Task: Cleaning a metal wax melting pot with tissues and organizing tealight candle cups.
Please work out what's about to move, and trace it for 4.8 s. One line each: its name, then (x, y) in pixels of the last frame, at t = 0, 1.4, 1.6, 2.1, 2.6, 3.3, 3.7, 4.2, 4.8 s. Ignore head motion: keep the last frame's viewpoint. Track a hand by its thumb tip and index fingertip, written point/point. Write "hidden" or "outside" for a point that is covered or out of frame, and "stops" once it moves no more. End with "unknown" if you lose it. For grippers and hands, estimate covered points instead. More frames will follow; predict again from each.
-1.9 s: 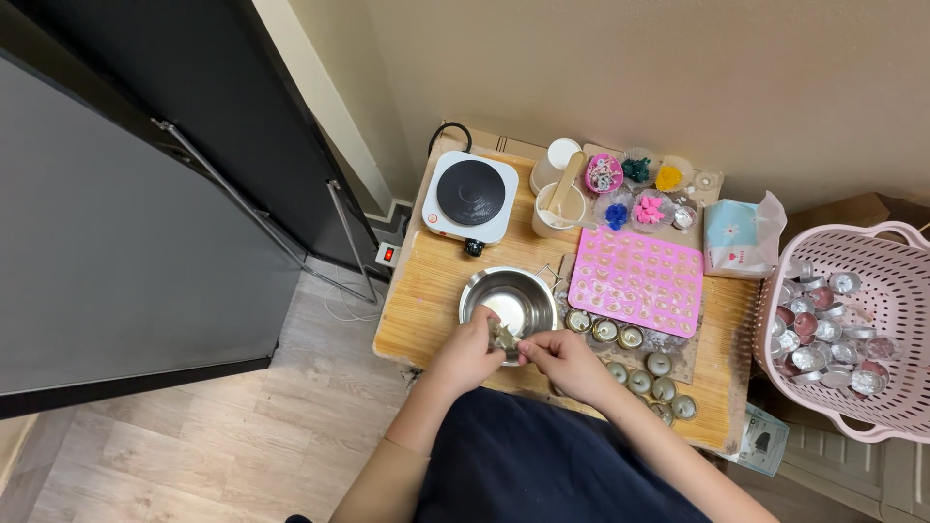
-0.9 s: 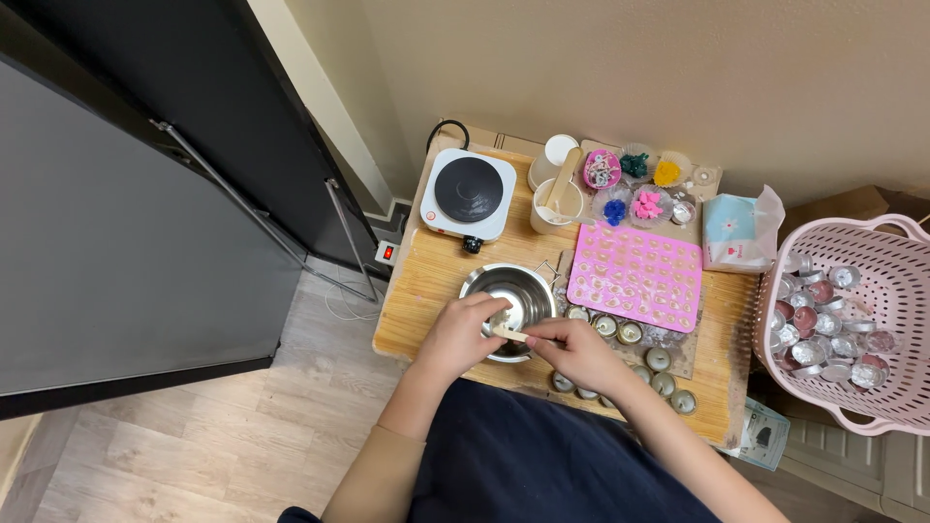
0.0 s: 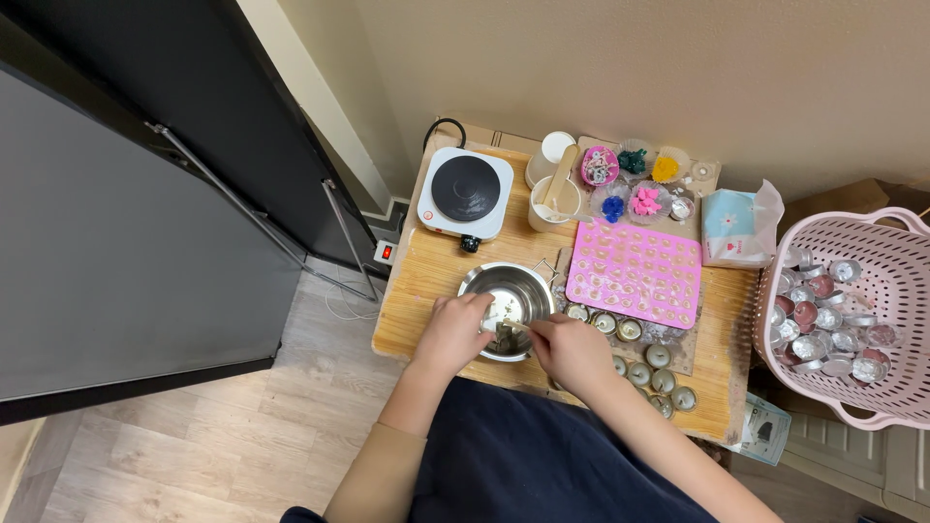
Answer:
clear tealight cup: (488, 325) (497, 332) (497, 337) (499, 336) (498, 331) (483, 323) (499, 332) stops
left hand: (491, 335)/(492, 300) (517, 347)/(502, 330) (512, 356)/(504, 341) (509, 361)/(504, 349) (507, 351)/(481, 327) (497, 339)/(502, 306) (505, 355)/(520, 326) (505, 366)/(514, 349) (505, 352)/(515, 324)
right hand: (532, 336)/(532, 330) (533, 343)/(522, 354) (533, 340)/(526, 353) (534, 344)/(526, 355) (528, 342)/(521, 352) (550, 328)/(545, 315) (544, 330)/(526, 317) (554, 338)/(537, 327) (544, 351)/(536, 346)

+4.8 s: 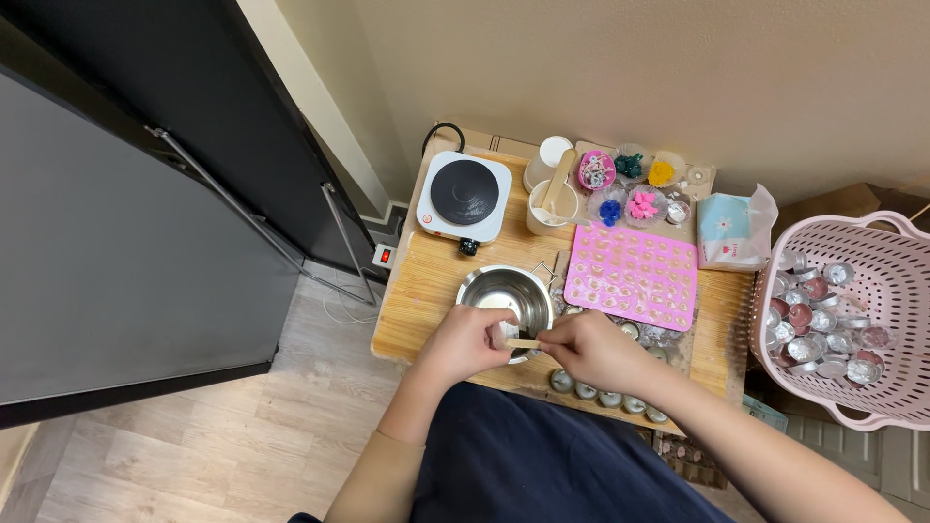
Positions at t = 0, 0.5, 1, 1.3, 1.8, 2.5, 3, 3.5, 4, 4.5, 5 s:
wooden craft stick: (525, 343) (518, 341) (515, 333) (534, 324) (534, 318) (547, 298) (524, 324) (518, 339) (526, 336) (529, 333) (531, 340)
clear tealight cup: (503, 336) (501, 327) (503, 319) (500, 315) (479, 312) (487, 320) (502, 331) (502, 327) (501, 331) (504, 335) (507, 337)
left hand: (506, 352)/(516, 325) (505, 343)/(512, 303) (502, 332)/(506, 298) (508, 325)/(501, 293) (507, 329)/(488, 289) (507, 334)/(496, 295) (505, 344)/(512, 308) (507, 343)/(509, 304) (508, 344)/(508, 308) (513, 347)/(514, 311) (512, 348)/(518, 315)
right hand: (544, 352)/(537, 346) (541, 351)/(534, 361) (536, 342)/(524, 351) (556, 335)/(542, 343) (548, 325)/(540, 306) (572, 312)/(570, 304) (551, 341)/(543, 320) (543, 349)/(534, 346) (553, 352)/(544, 337) (558, 346)/(549, 331) (562, 359)/(550, 342)

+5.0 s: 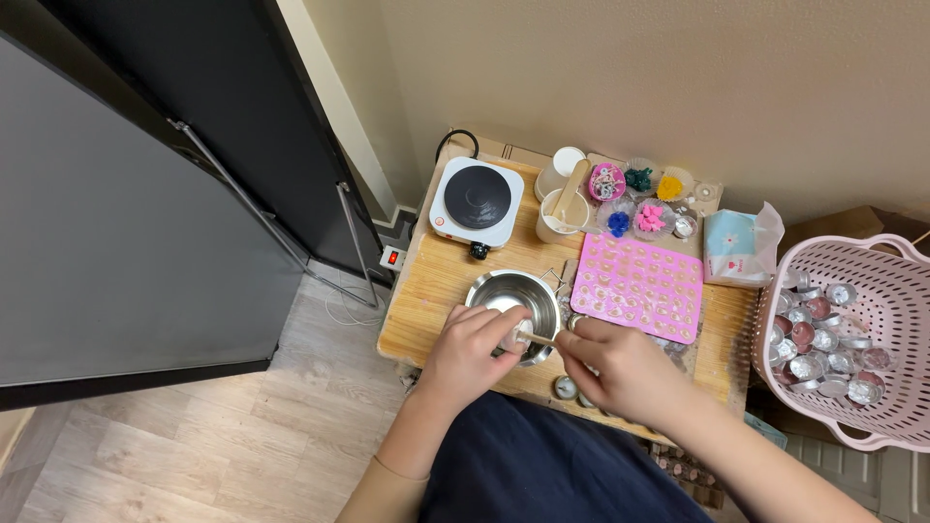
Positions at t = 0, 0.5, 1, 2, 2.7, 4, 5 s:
wooden craft stick: (539, 340) (527, 347) (537, 329) (516, 323) (543, 309) (628, 341) (680, 355)
clear tealight cup: (516, 336) (517, 329) (490, 316) (457, 314) (515, 327) hidden hidden
left hand: (520, 347)/(528, 314) (512, 348)/(521, 303) (496, 334)/(487, 295) (482, 331)/(454, 294) (528, 345)/(524, 305) (574, 358)/(575, 355) (612, 372)/(614, 355)
right hand: (569, 360)/(558, 342) (552, 357)/(541, 353) (563, 339)/(550, 349) (534, 328)/(524, 324) (558, 319)/(561, 316) (641, 354)/(631, 359) (691, 375)/(676, 383)

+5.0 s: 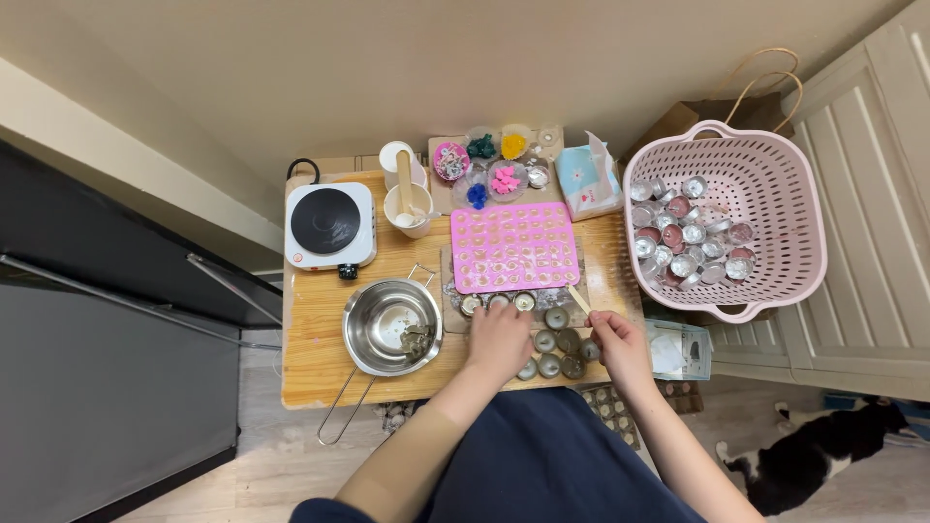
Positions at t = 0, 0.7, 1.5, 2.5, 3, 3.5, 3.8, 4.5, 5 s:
wooden craft stick: (580, 301) (604, 309) (487, 305) (433, 358) (415, 371) (417, 375) (421, 376) (413, 371) (410, 369)
tealight cup with grey-green wax: (557, 318) (520, 324) (467, 333) (395, 362) (406, 366) (411, 366) (415, 368) (412, 361) (409, 360)
left hand: (525, 342)/(523, 325) (560, 329)/(563, 308) (480, 338)/(487, 315) (424, 367)/(415, 351) (430, 372)/(419, 354) (432, 369)/(423, 354) (435, 367)/(427, 357) (429, 372)/(424, 353) (427, 370)/(420, 353)
right hand: (595, 315)/(586, 328) (619, 328)/(611, 339) (508, 317)/(502, 335) (458, 351)/(454, 347) (433, 375)/(437, 368) (435, 377)/(437, 375) (439, 378)/(445, 377) (427, 375)/(430, 372) (422, 370)/(430, 371)

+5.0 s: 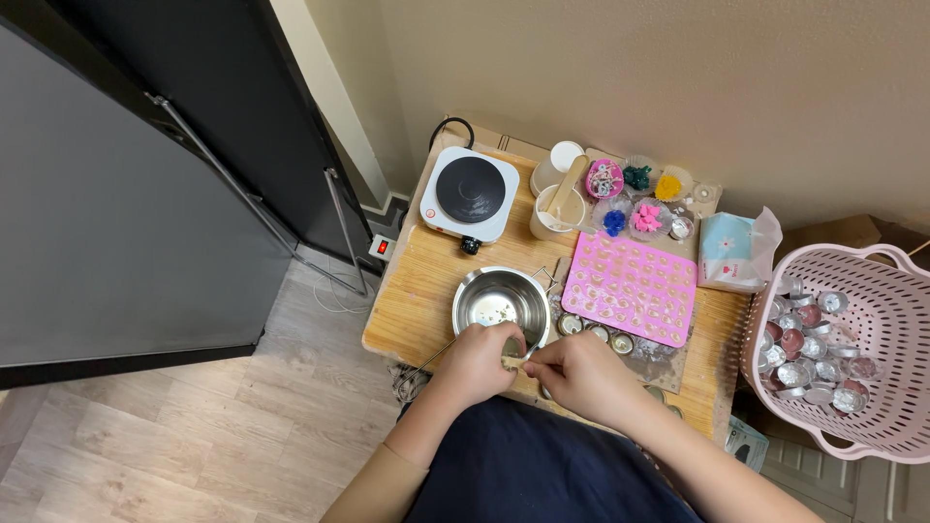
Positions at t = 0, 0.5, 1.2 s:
wooden craft stick: (514, 362) (512, 363) (510, 335)
tealight cup with grey-green wax: (511, 352) (512, 353) (499, 330)
left hand: (520, 368)/(519, 349) (528, 368)/(520, 351) (509, 350)/(498, 316)
right hand: (528, 369)/(532, 373) (522, 367)/(526, 368) (518, 341)/(513, 347)

